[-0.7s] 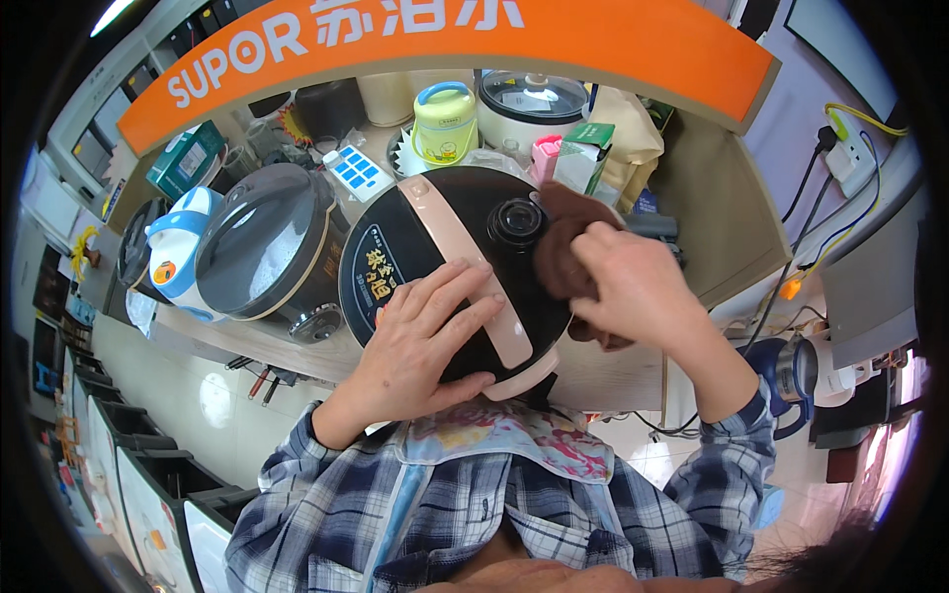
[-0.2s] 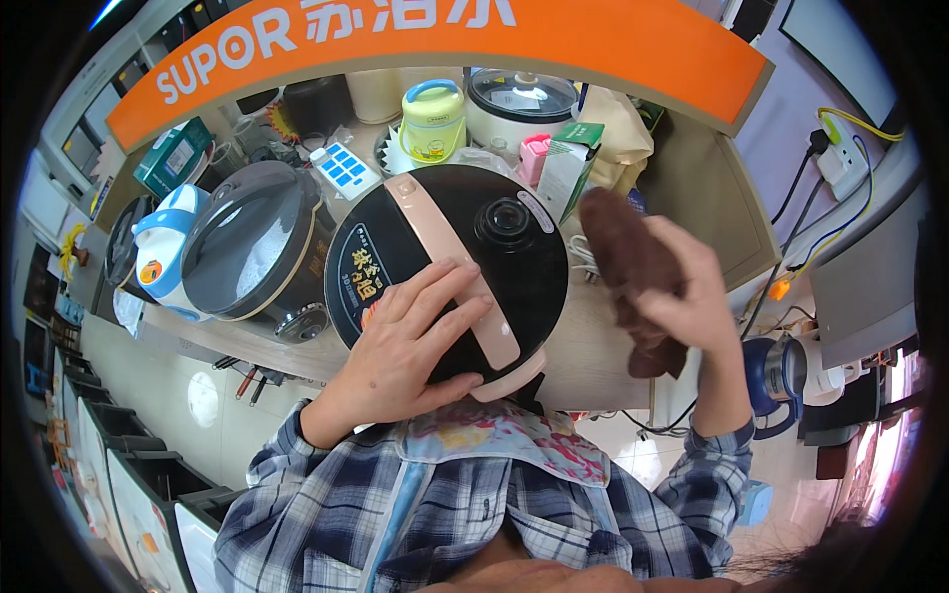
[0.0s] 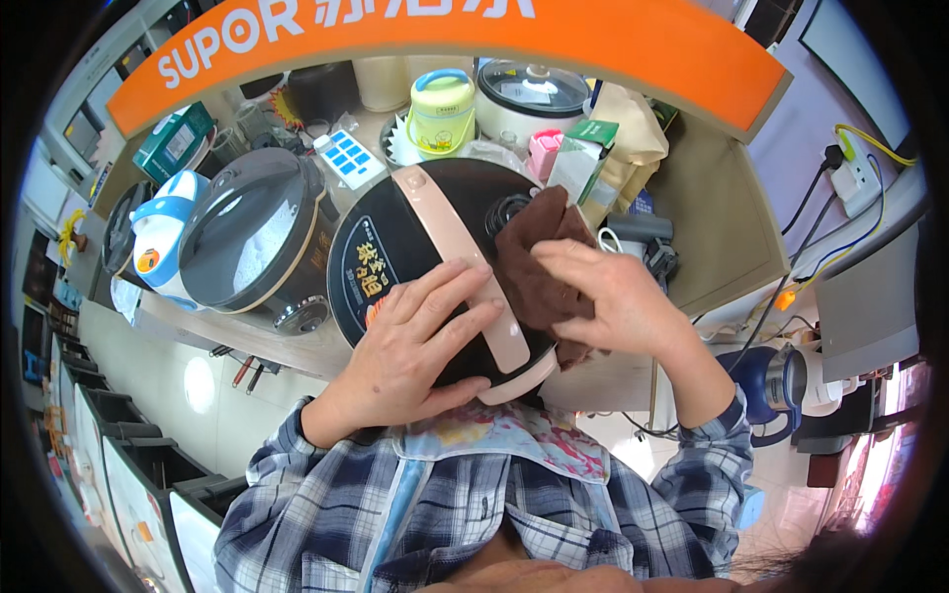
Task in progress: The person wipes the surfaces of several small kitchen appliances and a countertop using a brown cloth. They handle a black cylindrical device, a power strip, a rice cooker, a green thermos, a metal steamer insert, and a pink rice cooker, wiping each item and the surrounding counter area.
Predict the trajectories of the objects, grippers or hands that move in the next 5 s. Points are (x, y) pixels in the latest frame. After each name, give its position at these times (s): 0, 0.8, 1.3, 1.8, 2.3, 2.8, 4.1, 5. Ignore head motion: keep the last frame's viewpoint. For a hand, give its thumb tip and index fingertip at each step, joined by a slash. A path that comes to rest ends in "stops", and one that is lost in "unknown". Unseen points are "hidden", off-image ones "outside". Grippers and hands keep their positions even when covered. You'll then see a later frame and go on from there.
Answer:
brown cloth: (540, 267) (536, 224) (552, 253) (511, 212) (498, 212) (575, 334) (552, 345) (561, 350)
pink rice cooker with black lid: (449, 273) (451, 268) (444, 270) (449, 273) (452, 269) (456, 266) (442, 234) (414, 229)
left hand: (477, 382)/(495, 307) (479, 383)/(495, 311) (483, 382)/(500, 309) (485, 386)/(503, 315) (472, 387)/(487, 319) (458, 376)/(472, 301) (440, 192)/(406, 155) (583, 290)/(597, 250)
right hand: (563, 328)/(546, 264) (540, 240)/(525, 163) (557, 281)/(577, 240) (510, 231)/(485, 171) (512, 266)/(478, 218) (574, 385)/(578, 334) (560, 349)/(578, 323) (577, 343)/(601, 320)

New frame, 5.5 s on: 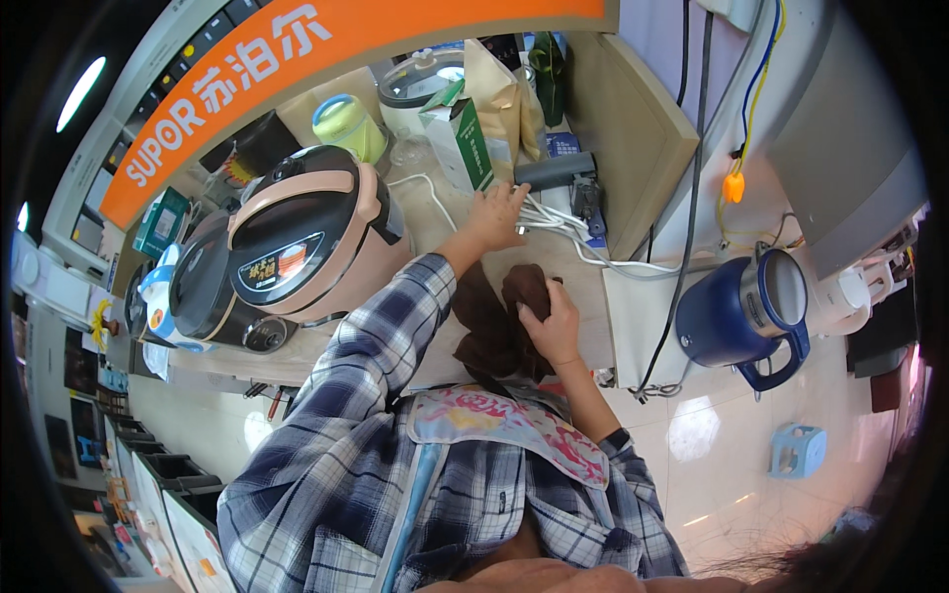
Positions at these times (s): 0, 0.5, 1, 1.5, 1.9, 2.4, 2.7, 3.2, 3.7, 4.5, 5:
brown cloth: (501, 319) (501, 314) (500, 317) (505, 336) (542, 319) (508, 236) (444, 339) (486, 351) (527, 321) (487, 362) (484, 352)
green and white carton: (458, 141) (461, 136) (460, 142) (485, 209) (461, 234) (433, 318) (423, 265) (407, 282) (427, 324) (434, 284) (449, 288)
left hand: (522, 238)/(522, 184) (485, 163)/(434, 149) (478, 163)/(448, 144) (462, 187)/(508, 183) (459, 199)/(517, 202) (468, 265)/(516, 285) (446, 229)/(509, 252) (417, 237)/(484, 238) (470, 284)/(515, 291) (463, 242)/(513, 247) (479, 255)/(529, 268)
right hand: (520, 305)/(541, 277) (522, 305)/(543, 280) (521, 304)/(542, 279) (536, 329)/(560, 288) (512, 365)/(548, 312) (499, 288)/(523, 238) (445, 390)/(434, 346) (475, 372)/(504, 342) (512, 337)/(541, 306) (486, 388)/(489, 354) (483, 391)/(481, 348)

